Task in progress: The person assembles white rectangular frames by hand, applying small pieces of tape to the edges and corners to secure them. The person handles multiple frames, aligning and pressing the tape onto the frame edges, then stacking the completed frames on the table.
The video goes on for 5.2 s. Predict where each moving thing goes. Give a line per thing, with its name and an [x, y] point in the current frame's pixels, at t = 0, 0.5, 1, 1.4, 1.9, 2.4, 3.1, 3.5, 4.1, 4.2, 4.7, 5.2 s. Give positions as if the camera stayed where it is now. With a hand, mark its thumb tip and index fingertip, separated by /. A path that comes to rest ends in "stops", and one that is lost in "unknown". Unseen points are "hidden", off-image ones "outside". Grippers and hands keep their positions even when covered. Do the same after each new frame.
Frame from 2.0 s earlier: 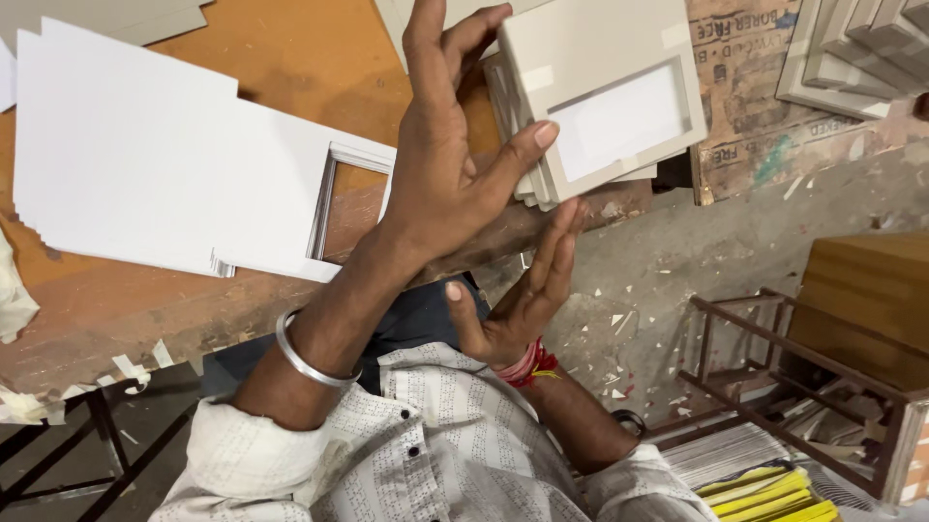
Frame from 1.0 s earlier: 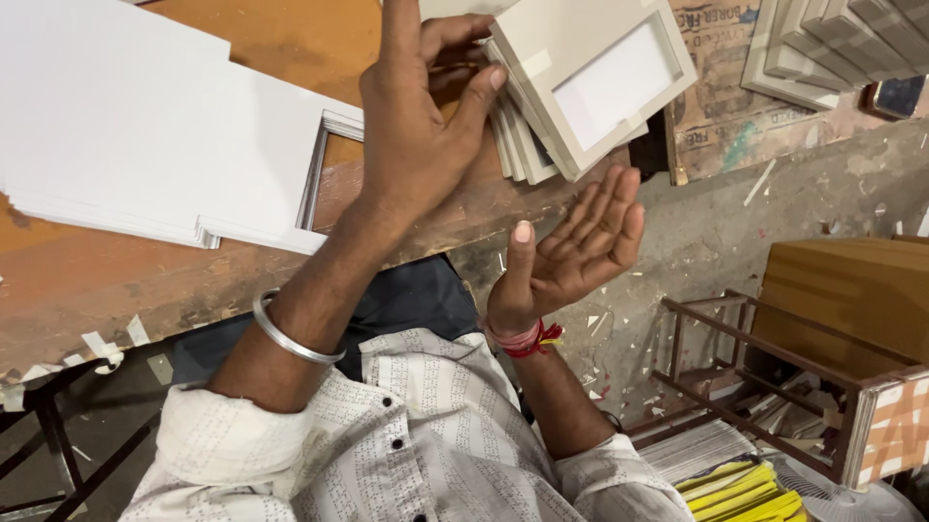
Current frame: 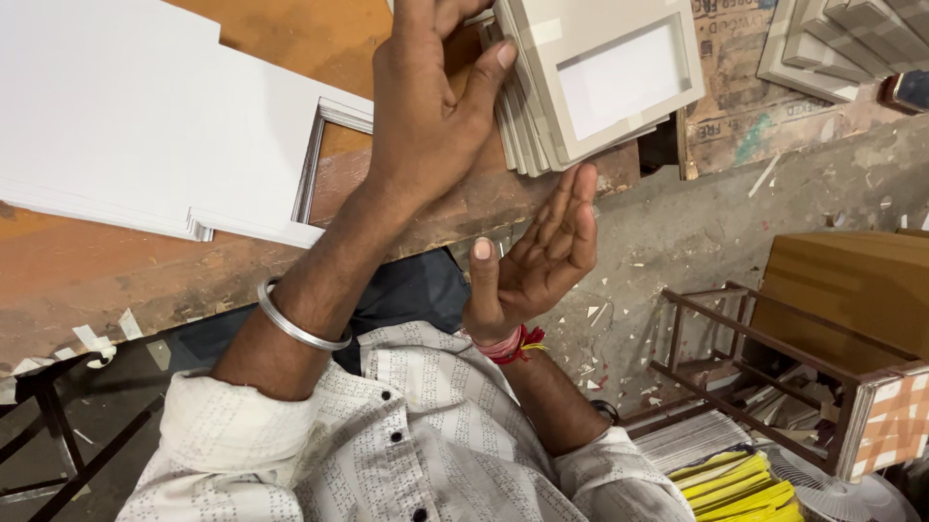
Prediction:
white and grey card frame with window: [152, 123] [152, 123] [152, 123] [170, 169] [145, 222] [111, 325] [218, 374] [174, 421] outside outside outside outside
long strip of white tape: hidden hidden outside outside [41, 353] outside [101, 309] [84, 418] outside outside [9, 382] [31, 410]
left hand: [504, 46]/outside [489, 78]/outside [137, 253]/outside [160, 235]/outside [161, 306]/[41, 344] [98, 349]/outside [241, 346]/[94, 322] [202, 381]/outside [65, 350]/outside [53, 346]/outside [122, 349]/outside [71, 399]/outside
right hand: [487, 234]/[589, 207] [507, 252]/[613, 245] [321, 285]/[326, 247] [380, 215]/[373, 205] [368, 289]/[380, 266] [409, 341]/[383, 253] [330, 302]/[338, 246] [309, 327]/[295, 237] [58, 374]/[7, 341] [92, 353]/[45, 326] [137, 340]/[123, 323] [164, 335]/[144, 312]

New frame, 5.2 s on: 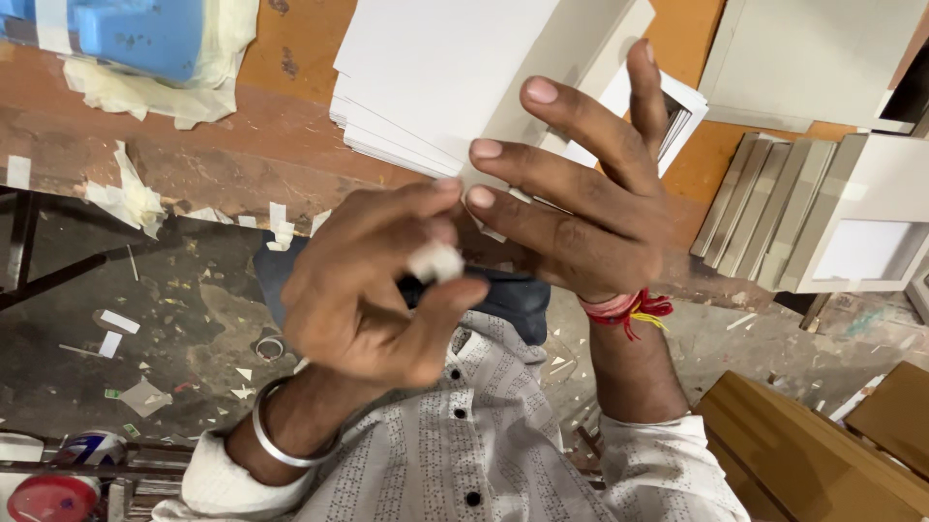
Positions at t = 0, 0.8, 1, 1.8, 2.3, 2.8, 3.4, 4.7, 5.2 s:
white and grey card frame with window: [559, 94] [570, 94] [571, 92] [573, 101] [562, 104] [579, 123] [586, 132] [574, 121] [580, 127]
long strip of white tape: [436, 262] [503, 287] [512, 225] [510, 236] hidden hidden hidden hidden hidden
left hand: [478, 273]/[425, 219] [502, 270]/[503, 261] [496, 277]/[484, 241] [489, 234]/[406, 119] [490, 218]/[430, 169] [499, 226]/[440, 153] [526, 204]/[478, 119] [487, 242]/[491, 223] [111, 165]/[93, 149]
right hand: [468, 233]/[474, 204] [474, 233]/[478, 192] [472, 242]/[481, 191] [474, 228]/[475, 207] [472, 229]/[482, 193] [507, 210]/[508, 168] [507, 178]/[623, 119] [464, 234]/[518, 154] [473, 220]/[536, 164]

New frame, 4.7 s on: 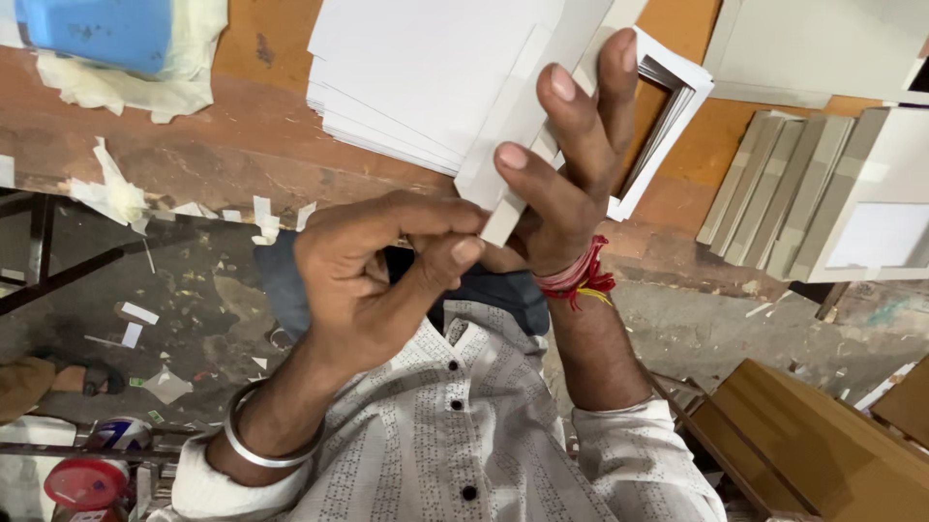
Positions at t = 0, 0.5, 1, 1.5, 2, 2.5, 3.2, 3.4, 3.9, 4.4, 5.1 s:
white and grey card frame with window: [552, 109] [559, 114] [543, 104] [536, 103] [544, 103] [540, 102] [535, 106] [535, 106] [534, 111] [544, 106] [570, 117]
short piece of white tape: hidden hidden hidden hidden outside [15, 63] hidden hidden hidden hidden [419, 140]
small piece of white tape: hidden hidden hidden hidden hidden hidden hidden hidden [18, 82] outside [533, 241]
left hand: [460, 241]/[465, 220] [52, 166]/[33, 149] outside outside outside/[17, 99] outside/[12, 97] outside outside outside [11, 117]/outside [517, 234]/[416, 121]
right hand: [440, 231]/[492, 146] [450, 216]/[511, 157] [438, 198]/[503, 143] [442, 194]/[506, 139] [441, 195]/[506, 142] [445, 197]/[508, 141] [446, 200]/[512, 147] [446, 198]/[512, 146] [450, 199]/[514, 149] [460, 193]/[531, 143] [461, 239]/[526, 142]

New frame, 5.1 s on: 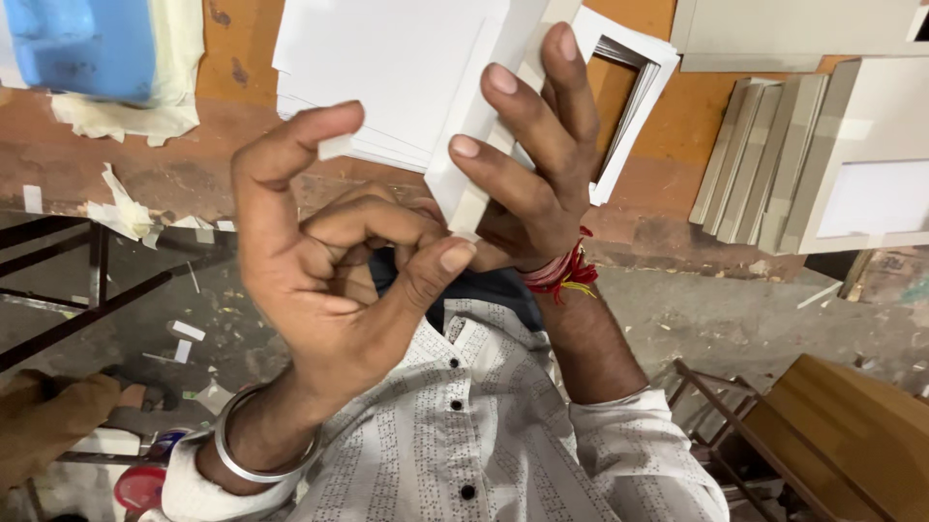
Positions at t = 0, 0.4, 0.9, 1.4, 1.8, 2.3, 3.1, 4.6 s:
white and grey card frame with window: [493, 109] [504, 100] [499, 111] [503, 108] [516, 103] [453, 85] [428, 115] [464, 131]
short piece of white tape: [335, 145] [360, 121] [332, 146] [306, 126] [285, 110] [260, 91] [215, 121] hidden
small piece of white tape: [464, 235] [470, 202] [473, 200] hidden hidden hidden hidden hidden
left hand: [449, 229]/[332, 127] [454, 202]/[372, 118] [424, 199]/[341, 123] [416, 139]/[354, 65] [423, 182]/[382, 107] [355, 148]/[249, 85] [295, 150]/[190, 101] [378, 93]/[313, 44]
right hand: [410, 240]/[459, 139] [428, 215]/[455, 137] [435, 248]/[468, 142] [414, 206]/[501, 138] [463, 229]/[500, 161] [437, 141]/[452, 129] [375, 246]/[404, 247] [412, 215]/[415, 217]

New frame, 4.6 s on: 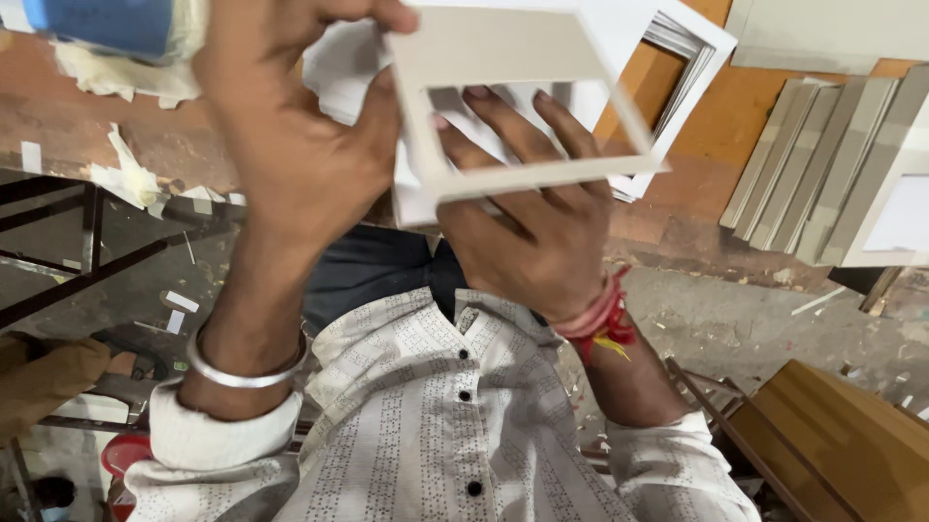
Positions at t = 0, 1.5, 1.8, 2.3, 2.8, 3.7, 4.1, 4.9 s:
white and grey card frame with window: [515, 101] [479, 77] [474, 77] [472, 77] [477, 81] [476, 75] [472, 83] [462, 71]
short piece of white tape: hidden [398, 168] [410, 166] [424, 164] [408, 154] [307, 118] [309, 147] [279, 112]
left hand: [423, 50]/outside [441, 179]/[398, 126] [461, 191]/[413, 134] [450, 180]/[422, 135] [425, 164]/[401, 120] [390, 165]/[277, 101] [381, 172]/[282, 120] [336, 138]/[250, 88]
right hand: [443, 193]/[446, 196] [491, 218]/[534, 4] [497, 201]/[528, 22] [500, 205]/[516, 25] [506, 194]/[517, 63] [500, 192]/[504, 86] [494, 193]/[503, 96] [514, 206]/[505, 122]

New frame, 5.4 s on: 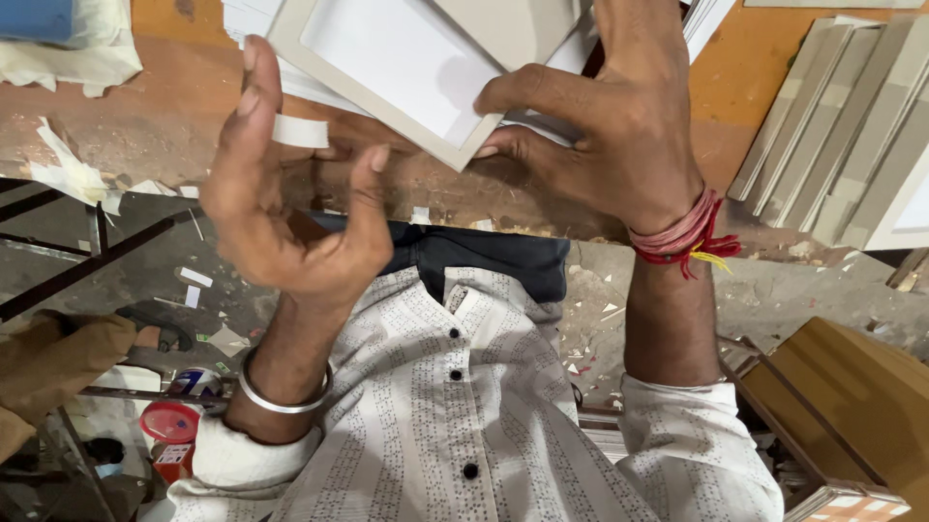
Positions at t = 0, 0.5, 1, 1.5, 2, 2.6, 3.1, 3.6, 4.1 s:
white and grey card frame with window: [443, 41] [467, 48] [434, 76] [436, 83] [429, 83] [422, 81] [423, 85] [419, 87] [419, 67]
short piece of white tape: [299, 132] [418, 118] [353, 124] [366, 136] [340, 125] [388, 186] [458, 207] [445, 153] [448, 146]
left hand: [380, 136]/[284, 105] [439, 138]/[394, 84] [375, 152]/[328, 101] [364, 148]/[345, 114] [359, 136]/[311, 99] [411, 192]/[380, 156] [443, 208]/[448, 180] [443, 169]/[453, 182] [450, 164]/[454, 181]
right hand: [498, 155]/[503, 100] [502, 156]/[511, 30] [497, 174]/[511, 9] [497, 163]/[495, 45] [500, 162]/[486, 75] [502, 153]/[489, 75] [511, 153]/[488, 78] [507, 146]/[497, 82] [506, 161]/[501, 75]

